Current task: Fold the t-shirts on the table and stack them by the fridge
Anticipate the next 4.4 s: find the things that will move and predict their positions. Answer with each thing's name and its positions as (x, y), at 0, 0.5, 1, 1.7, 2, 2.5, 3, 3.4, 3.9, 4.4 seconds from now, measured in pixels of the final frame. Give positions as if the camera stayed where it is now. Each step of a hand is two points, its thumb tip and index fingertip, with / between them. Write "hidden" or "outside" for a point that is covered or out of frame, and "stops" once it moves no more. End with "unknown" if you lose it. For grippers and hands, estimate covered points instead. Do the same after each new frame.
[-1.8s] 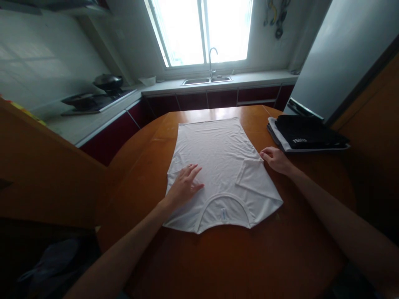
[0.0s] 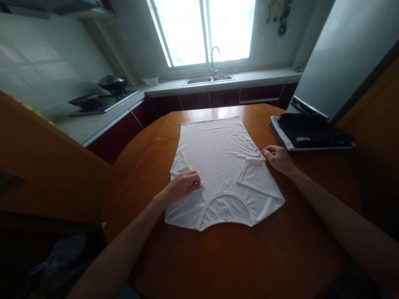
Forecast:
left hand: (202, 184)/(199, 187) (200, 184)/(197, 188) (200, 182)/(190, 191) (199, 174)/(196, 162) (203, 181)/(197, 166) (203, 181)/(199, 167) (203, 181)/(199, 167) (204, 180)/(200, 166) (193, 219)/(203, 200) (177, 232)/(190, 225)
right hand: (264, 151)/(262, 154) (264, 151)/(261, 154) (263, 151)/(261, 154) (260, 153)/(254, 151) (238, 173)/(240, 157) (241, 170)/(246, 155) unknown

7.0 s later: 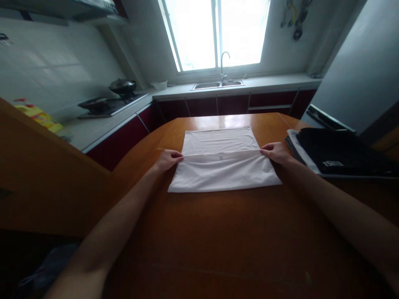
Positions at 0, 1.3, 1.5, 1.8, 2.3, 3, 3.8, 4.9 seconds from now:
white t-shirt: (223, 161) (220, 163) (221, 165) (221, 186) (224, 236) (225, 228) (224, 223) (225, 226)
left hand: (185, 158)/(183, 157) (172, 195)/(176, 190) (169, 197)/(174, 195) (154, 233)/(162, 228) outside/(149, 296) (166, 225)/(164, 227) (166, 218)/(164, 218) (220, 247)/(219, 216)
right hand: (260, 151)/(259, 151) (277, 187)/(267, 186) (280, 187)/(275, 192) (296, 220)/(288, 226) (323, 279)/(318, 276) (274, 202)/(274, 204) (273, 198)/(272, 200) (260, 225)/(257, 200)

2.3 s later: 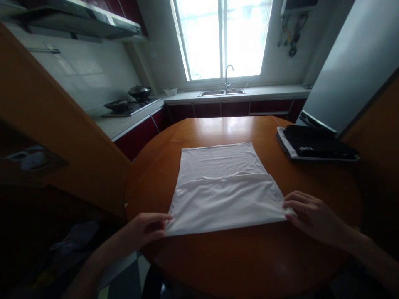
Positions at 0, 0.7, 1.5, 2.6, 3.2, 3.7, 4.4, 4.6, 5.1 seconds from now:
white t-shirt: (223, 189) (224, 191) (223, 188) (224, 187) (224, 187) (224, 187) (225, 188) (224, 187) (226, 203)
left hand: (166, 227)/(173, 221) (183, 184)/(180, 187) (182, 181)/(180, 182) (220, 197)/(220, 181) (216, 212)/(218, 194) (175, 232)/(182, 212) (165, 226)/(178, 220) (165, 227)/(176, 221) (155, 246)/(162, 245)
right hand: (285, 209)/(283, 209) (261, 173)/(261, 176) (260, 171)/(260, 174) (249, 187)/(248, 171) (255, 206)/(254, 186) (276, 215)/(267, 196) (290, 212)/(275, 209) (293, 211)/(276, 208) (316, 215)/(307, 215)

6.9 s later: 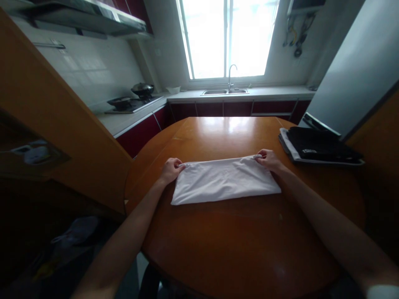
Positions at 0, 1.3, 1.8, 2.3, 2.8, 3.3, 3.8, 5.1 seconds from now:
white t-shirt: (224, 180) (231, 154) (227, 181) stops
left hand: (187, 165)/(182, 165) (157, 142)/(150, 139) (187, 162)/(182, 161) (214, 168)/(216, 159) (223, 174)/(223, 164) (225, 174)/(224, 162) (203, 170)/(196, 161) (228, 179)/(229, 169)
right hand: (256, 159)/(257, 158) (301, 135)/(306, 131) (260, 156)/(262, 155) (231, 166)/(229, 157) (245, 171)/(250, 160) (229, 171)/(228, 160) (232, 169)/(239, 158) (231, 181)/(231, 170)

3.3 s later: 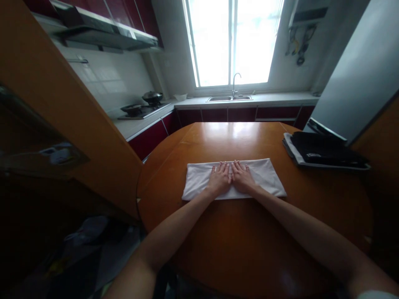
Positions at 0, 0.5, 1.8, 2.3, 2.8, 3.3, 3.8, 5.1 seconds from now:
left hand: (230, 176)/(229, 165) (209, 172)/(202, 163) (233, 181)/(233, 171) (230, 173)/(229, 164) (230, 174)/(229, 166) stops
right hand: (234, 173)/(233, 163) (237, 171)/(243, 161) (236, 183)/(236, 172) (240, 169)/(243, 161) (251, 165)/(256, 159) (242, 170)/(245, 163) (245, 168)/(247, 162) (264, 168)/(263, 167)

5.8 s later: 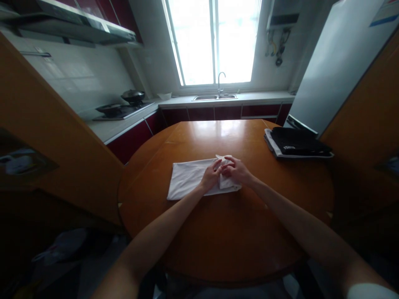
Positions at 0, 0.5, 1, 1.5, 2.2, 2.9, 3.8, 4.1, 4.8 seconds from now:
white t-shirt: (206, 178) (207, 177) (200, 175) (193, 178) stops
left hand: (223, 167)/(223, 159) (216, 170)/(218, 156) (200, 161)/(201, 149) (183, 167)/(182, 157) (181, 174)/(181, 164) (176, 169)/(174, 170) (188, 172)/(185, 164) stops
right hand: (225, 168)/(221, 159) (237, 160)/(232, 160) (211, 191)/(206, 173) (216, 193)/(202, 182) (215, 194)/(201, 185) (206, 206)/(196, 191) (205, 201)/(196, 187) (218, 164)/(213, 163) (212, 160)/(210, 161)

